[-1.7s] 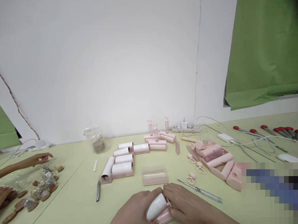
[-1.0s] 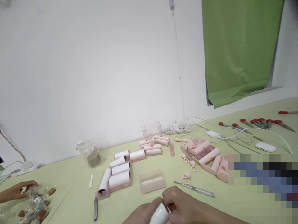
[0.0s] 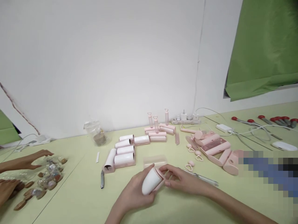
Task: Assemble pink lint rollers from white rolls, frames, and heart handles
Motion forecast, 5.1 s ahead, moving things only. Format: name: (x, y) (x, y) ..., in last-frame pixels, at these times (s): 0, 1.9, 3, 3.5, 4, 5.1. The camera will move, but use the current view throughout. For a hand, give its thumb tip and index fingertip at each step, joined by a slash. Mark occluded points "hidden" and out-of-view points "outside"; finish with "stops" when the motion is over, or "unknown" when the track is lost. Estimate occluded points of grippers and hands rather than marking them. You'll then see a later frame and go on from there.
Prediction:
white lint roll: (151, 181) (159, 169) (157, 169) (155, 170) (156, 169) (158, 168)
pink roller frame: (160, 181) (156, 161) (158, 160) stops
translucent pink roller cover: (155, 162) (159, 171) stops
translucent pink handle tube: (177, 138) (177, 138) hidden (153, 149) stops
left hand: (153, 193)/(157, 166) (153, 168)/(146, 158) (153, 170)/(147, 158) (153, 170)/(147, 157) (153, 170)/(148, 157) (162, 149)/(148, 134)
right hand: (166, 185)/(159, 174) (201, 150)/(195, 145) unknown

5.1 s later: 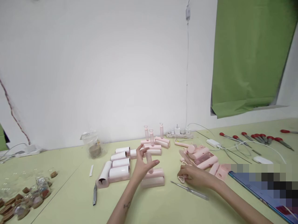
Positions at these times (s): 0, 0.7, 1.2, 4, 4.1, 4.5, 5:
white lint roll: (153, 181) (153, 182) (153, 181) (154, 184) (153, 184) (154, 184) (155, 159)
pink roller frame: (153, 173) (155, 175) (154, 174) (156, 178) (154, 177) (155, 178) (155, 154)
translucent pink roller cover: (153, 184) (153, 186) (153, 184) (153, 187) (152, 187) (153, 172) (155, 161)
translucent pink handle tube: (149, 162) (149, 159) (148, 157) hidden hidden (151, 168) (154, 145)
pink heart handle cap: (182, 178) (146, 150) (146, 148) (149, 154) (148, 153) (147, 153) (153, 135)
left hand: (156, 161)/(144, 147) (156, 156)/(154, 158) (158, 157)/(153, 156) (152, 155)/(154, 163) (153, 157)/(155, 162) (151, 153)/(155, 167) (124, 179)/(125, 173)
right hand: (186, 177)/(182, 180) (144, 153)/(148, 155) (140, 152)/(145, 156) (145, 160)/(140, 159) (144, 156)/(142, 154) (161, 190)/(153, 162) (160, 158)/(157, 150)

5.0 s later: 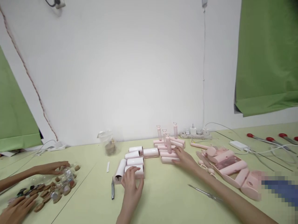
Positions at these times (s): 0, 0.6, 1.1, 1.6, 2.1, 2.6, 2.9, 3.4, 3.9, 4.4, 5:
white lint roll: (135, 170) (136, 175) (165, 168) (168, 175) (172, 174) (185, 171) (183, 178) (179, 190) (178, 195) (178, 194) (168, 177)
translucent pink roller cover: (137, 176) (135, 181) (169, 176) (162, 172) (150, 167) (164, 175) stops
round pink end cap: hidden hidden hidden hidden hidden hidden hidden (156, 165) (160, 170) (165, 175) (154, 171)
left hand: (140, 178)/(140, 172) (134, 187)/(132, 179) (164, 164)/(154, 160) (162, 163)/(155, 156) (148, 158)/(141, 154) (161, 182)/(155, 166) (163, 176)/(160, 167) (158, 169)/(156, 161) (165, 177)/(169, 169) (168, 178)/(168, 171) (158, 175)/(154, 165)
right hand: (175, 159)/(172, 151) (138, 178)/(137, 171) (167, 166)/(166, 163) (172, 165)/(165, 172) (172, 166)/(166, 170) (185, 165)/(175, 165) (180, 168)/(171, 167) (176, 180)/(166, 180) (173, 184)/(168, 189) (172, 181)/(168, 186) (179, 175)/(174, 169)

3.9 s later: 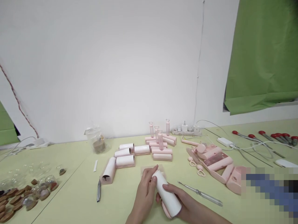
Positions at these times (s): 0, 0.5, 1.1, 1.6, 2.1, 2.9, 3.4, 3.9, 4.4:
white lint roll: (167, 194) (167, 193) (158, 176) (166, 182) (165, 180) (168, 176) (151, 181) (148, 180) (158, 190)
pink roller frame: (212, 152) (212, 152) (212, 152) (212, 152) (212, 152) (212, 152) (202, 160) (188, 169) (171, 199)
round pink end cap: (150, 168) (155, 174) (143, 170) (151, 179) (149, 176) hidden hidden hidden hidden
left hand: (155, 176)/(159, 166) (157, 177)/(159, 169) (148, 175)/(144, 164) (157, 182)/(153, 170) (154, 181)/(149, 170) unknown
right hand: (162, 183)/(158, 188) (162, 180)/(157, 185) (169, 172)/(165, 167) (171, 170)/(167, 169) (175, 167)/(165, 165) (169, 202)/(168, 155) (194, 150)/(198, 145) (187, 148)/(184, 155) (166, 172)/(169, 181)

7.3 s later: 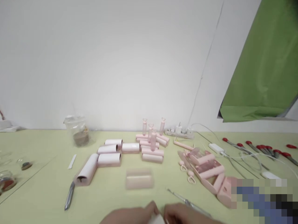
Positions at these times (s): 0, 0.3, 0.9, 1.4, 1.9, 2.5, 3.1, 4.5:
white lint roll: (157, 220) outside (136, 180) (137, 190) (139, 189) (140, 191) (140, 191) (141, 189)
translucent pink roller cover: (140, 179) (140, 179) (141, 186) (139, 192) stops
pink roller frame: hidden outside (136, 169) (135, 181) (139, 179) (140, 180) (140, 182) (141, 179)
translucent pink handle tube: hidden hidden hidden hidden hidden (175, 150) (147, 177) (142, 164)
pink heart handle cap: (191, 177) (191, 177) (191, 177) (191, 177) (191, 177) (191, 177) hidden (182, 173)
left hand: outside/(157, 211) outside/(161, 212) (134, 194)/(133, 168) (134, 198)/(136, 172) (135, 194)/(136, 174) (135, 195)/(136, 174) (136, 195)/(136, 173) (131, 164)/(120, 144)
right hand: outside (168, 219)/(165, 217) (147, 174)/(140, 163) (147, 182)/(138, 171) (182, 158)/(184, 157) (177, 152)/(179, 150) (155, 175)/(150, 170) (181, 180)/(181, 180)

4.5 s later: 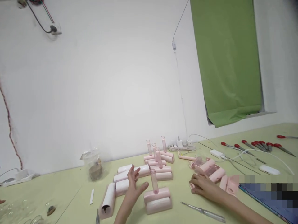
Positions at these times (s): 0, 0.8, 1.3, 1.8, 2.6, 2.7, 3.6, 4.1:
pink roller frame: (157, 195) (164, 197) (163, 195) (163, 195) (163, 194) (164, 196) (157, 196) (161, 197)
translucent pink handle tube: (154, 181) (155, 178) (155, 176) (154, 176) (154, 177) (155, 178) (154, 186) (156, 187)
pink heart handle cap: (193, 185) (155, 160) (153, 166) (153, 167) (152, 167) (152, 167) (151, 166) (151, 169)
left hand: (146, 182)/(133, 167) (163, 171)/(157, 178) (162, 174)/(159, 179) (162, 174)/(158, 180) (163, 174)/(160, 175) (163, 174)/(160, 176) (156, 171)/(159, 176) (151, 168)/(157, 180)
right hand: (192, 191)/(193, 192) (154, 162)/(152, 153) (151, 169)/(151, 167) (151, 168)/(151, 173) (150, 167)/(151, 176) (150, 167)/(152, 176) (149, 171)/(140, 170) (150, 175)/(142, 178)

